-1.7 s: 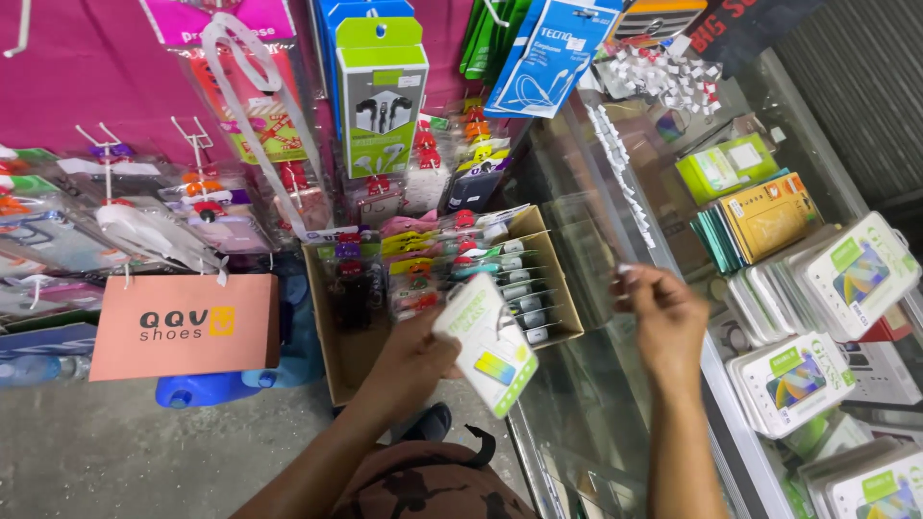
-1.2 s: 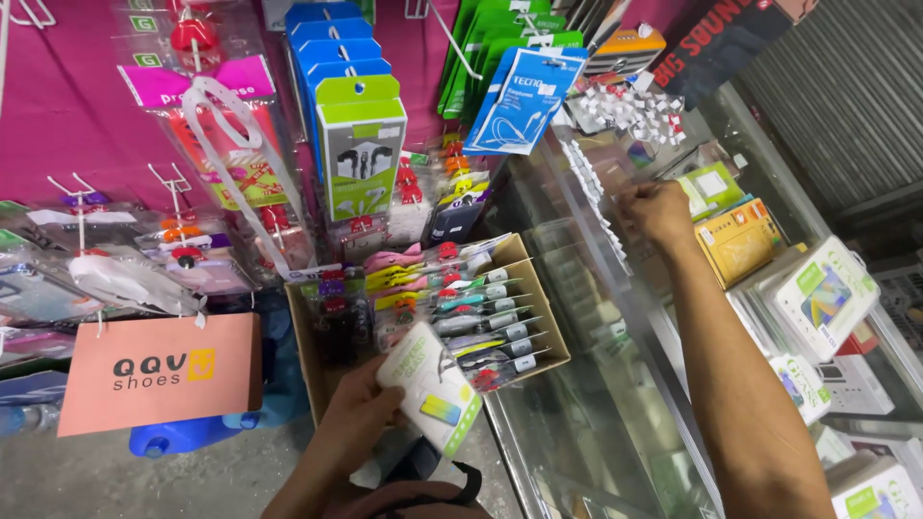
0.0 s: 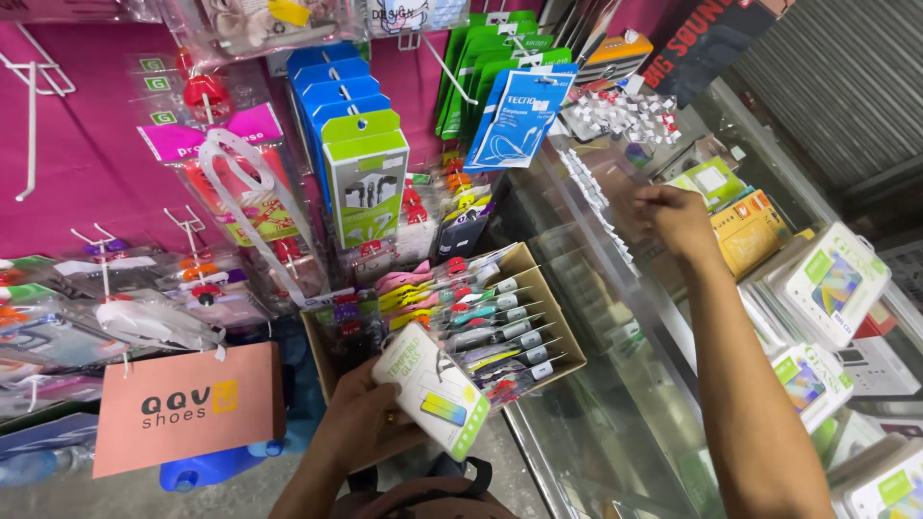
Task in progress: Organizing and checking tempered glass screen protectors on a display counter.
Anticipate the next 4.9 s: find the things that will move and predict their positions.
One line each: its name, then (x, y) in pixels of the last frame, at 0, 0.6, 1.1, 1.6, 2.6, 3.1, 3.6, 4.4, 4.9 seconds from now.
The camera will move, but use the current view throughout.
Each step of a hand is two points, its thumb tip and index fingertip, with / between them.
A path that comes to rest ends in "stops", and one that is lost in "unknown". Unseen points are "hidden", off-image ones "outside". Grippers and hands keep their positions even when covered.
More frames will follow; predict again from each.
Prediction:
tempered glass pack with yellow-blue phone picture: (431, 391) (530, 414) (762, 429) (764, 391) (792, 401) stops
GLASS screen protector pack with multicolor phone picture: (888, 493) (888, 493) (888, 493) (911, 507) (685, 458) (611, 367) (532, 331) (478, 314) (470, 323)
left hand: (403, 386)/(413, 360) (533, 367)/(543, 347) (697, 458)/(721, 433) (703, 453)/(759, 426) (688, 429)/(703, 434) (598, 401)/(611, 385) (521, 375)/(532, 307) (473, 366)/(479, 296) (466, 377)/(473, 309)
right hand: (642, 208)/(635, 197) (575, 468)/(563, 465) (785, 486)/(771, 469) (839, 507)/(872, 490) outside (643, 380)/(643, 368) (542, 329)/(542, 318) (496, 315)/(494, 306) (482, 326)/(482, 316)

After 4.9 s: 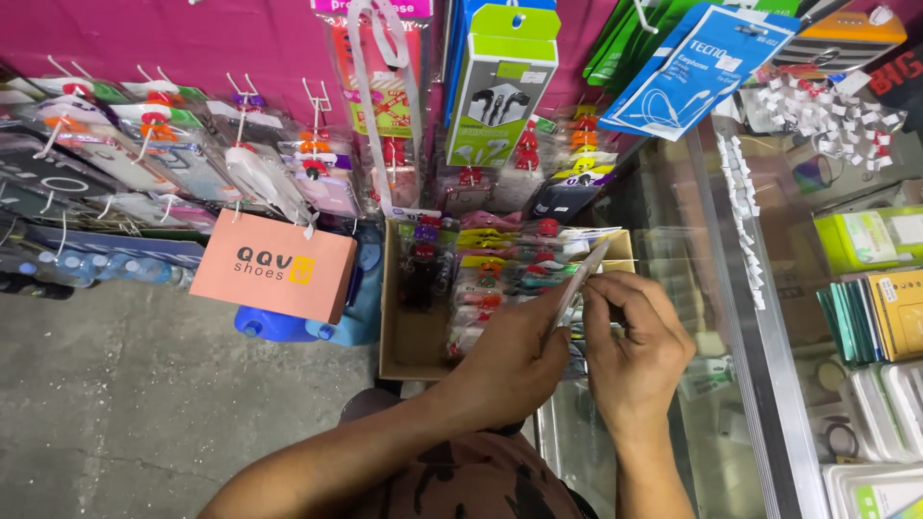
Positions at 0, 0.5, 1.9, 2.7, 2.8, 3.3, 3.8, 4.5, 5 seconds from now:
GLASS screen protector pack with multicolor phone picture: (580, 284) (574, 296) (560, 298) (557, 317) (557, 317) (557, 310) (535, 312) (519, 333) (487, 320)
small white sticker: hidden hidden hidden (580, 293) (579, 293) (586, 286) (598, 281) hidden hidden
left hand: (561, 334)/(594, 270) (556, 340)/(590, 285) (537, 332)/(572, 282) (547, 340)/(573, 313) (546, 337)/(572, 308) (542, 330)/(577, 283) (531, 311)/(547, 297) (517, 325)/(538, 303) (486, 312)/(504, 296)
right hand: (594, 291)/(599, 281) (584, 302)/(594, 298) (573, 292)/(578, 286) (588, 299)/(591, 296) (586, 299)/(589, 294) (587, 292)/(589, 291) (602, 282)/(594, 285) (801, 229)/(791, 239) (783, 219)/(785, 220)

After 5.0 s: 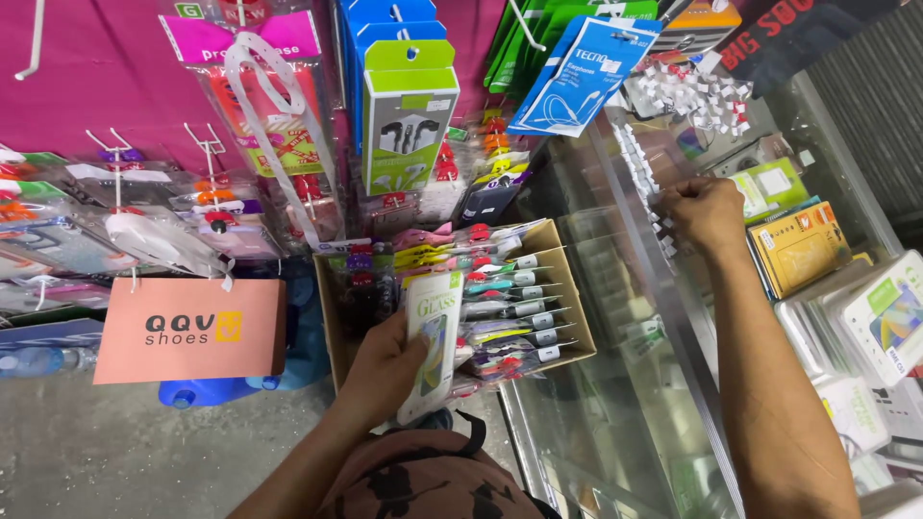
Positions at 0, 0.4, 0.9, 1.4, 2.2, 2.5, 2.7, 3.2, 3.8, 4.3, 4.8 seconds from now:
GLASS screen protector pack with multicolor phone picture: (430, 346) (431, 343) (433, 345) (472, 360) (468, 368) (484, 367) (475, 364) (469, 377) (468, 374) (434, 380) (435, 379)
small white sticker: hidden hidden hidden (685, 227) (567, 298) (532, 306) (515, 313) (573, 278) (635, 241) hidden hidden
left hand: (427, 339)/(442, 319) (429, 335)/(443, 313) (431, 336)/(444, 319) (458, 340)/(477, 313) (443, 348)/(474, 318) (459, 336)/(507, 308) (449, 335)/(492, 312) (446, 352)/(481, 323) (449, 350)/(482, 320) (416, 358)/(446, 332) (419, 355)/(448, 329)
right hand: (666, 196)/(668, 196) (659, 200)/(668, 198) (681, 214)/(664, 198) (694, 212)/(690, 184) (579, 290)/(582, 272) (546, 305)/(554, 279) (522, 312)/(535, 287) (516, 335)/(515, 319) (647, 243)/(642, 244) (686, 229)/(685, 232) (678, 233)/(682, 234)

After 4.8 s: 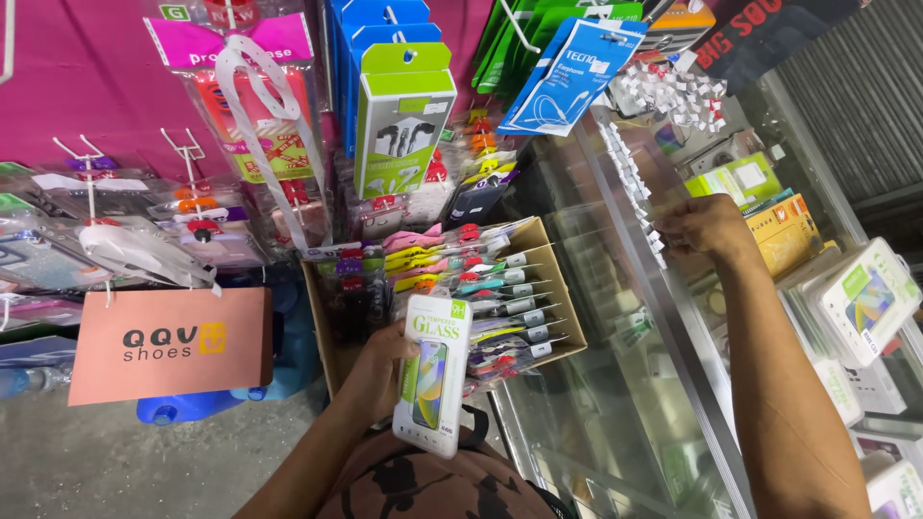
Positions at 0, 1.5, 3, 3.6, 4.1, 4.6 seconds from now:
GLASS screen protector pack with multicolor phone picture: (431, 375) (481, 365) (451, 378) (449, 376) (450, 372) (474, 353)
small white sticker: hidden (545, 311) (660, 242) (657, 244) (657, 246) hidden
left hand: (415, 353)/(442, 324) (464, 321)/(511, 306) (436, 346)/(482, 321) (433, 344)/(478, 317) (434, 344)/(476, 316) (457, 335)/(470, 317)
right hand: (659, 221)/(663, 222) (541, 330)/(553, 308) (659, 229)/(660, 230) (655, 233)/(660, 228) (674, 227)/(657, 228) (619, 297)/(607, 291)

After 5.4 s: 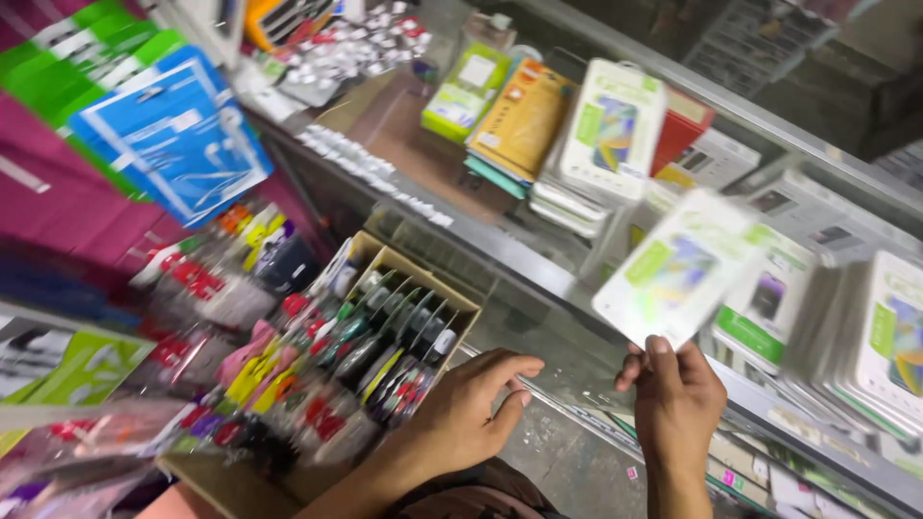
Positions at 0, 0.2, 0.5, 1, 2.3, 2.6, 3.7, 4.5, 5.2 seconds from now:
GLASS screen protector pack with multicolor phone picture: (682, 271) (645, 247) stops
tempered glass pack with purple phone picture: (764, 297) (764, 297) (762, 290) (761, 336) (470, 416) (442, 459) (364, 479) (371, 471) (363, 476)
small white sticker: hidden hidden hidden hidden (443, 393) (410, 442) hidden hidden hidden
left hand: (525, 396)/(535, 364) (564, 390)/(579, 362) (596, 393)/(609, 369) (666, 393)/(681, 380) (453, 457)/(477, 370) (427, 505)/(449, 436) outside/(339, 452) outside/(329, 439) outside/(326, 448)
right hand: (666, 343)/(653, 341) (659, 297)/(643, 303) (706, 328)/(761, 296) (722, 397)/(740, 378) (496, 503)/(491, 486) (427, 470)/(426, 449) (309, 516)/(307, 504) (320, 515)/(318, 503) (312, 517)/(308, 500)

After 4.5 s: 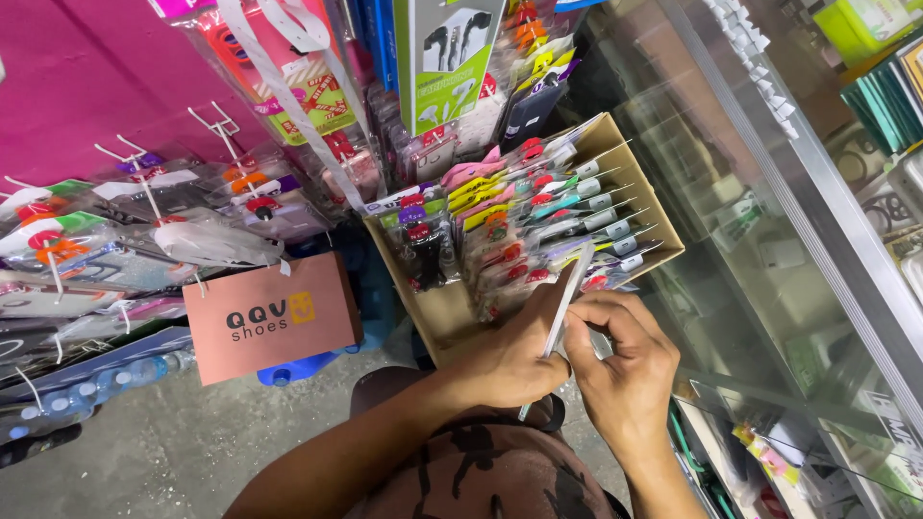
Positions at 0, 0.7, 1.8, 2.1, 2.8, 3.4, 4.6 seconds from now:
tempered glass pack with purple phone picture: (560, 320) (544, 322) (540, 319) (536, 320) (537, 319) (547, 320) (575, 284)
small white sticker: hidden hidden hidden hidden (551, 293) (566, 294) (587, 257)
left hand: (555, 364)/(575, 267) (547, 356)/(579, 272) (553, 339)/(574, 270) (536, 345)/(563, 284) (535, 347)/(564, 289) (548, 348)/(573, 289) (582, 310)/(596, 255)
right hand: (569, 319)/(574, 308) (554, 317)/(560, 302) (560, 311)/(563, 306) (553, 311)/(559, 298) (557, 304)/(561, 301) (568, 303)/(568, 298) (590, 267)/(587, 253)

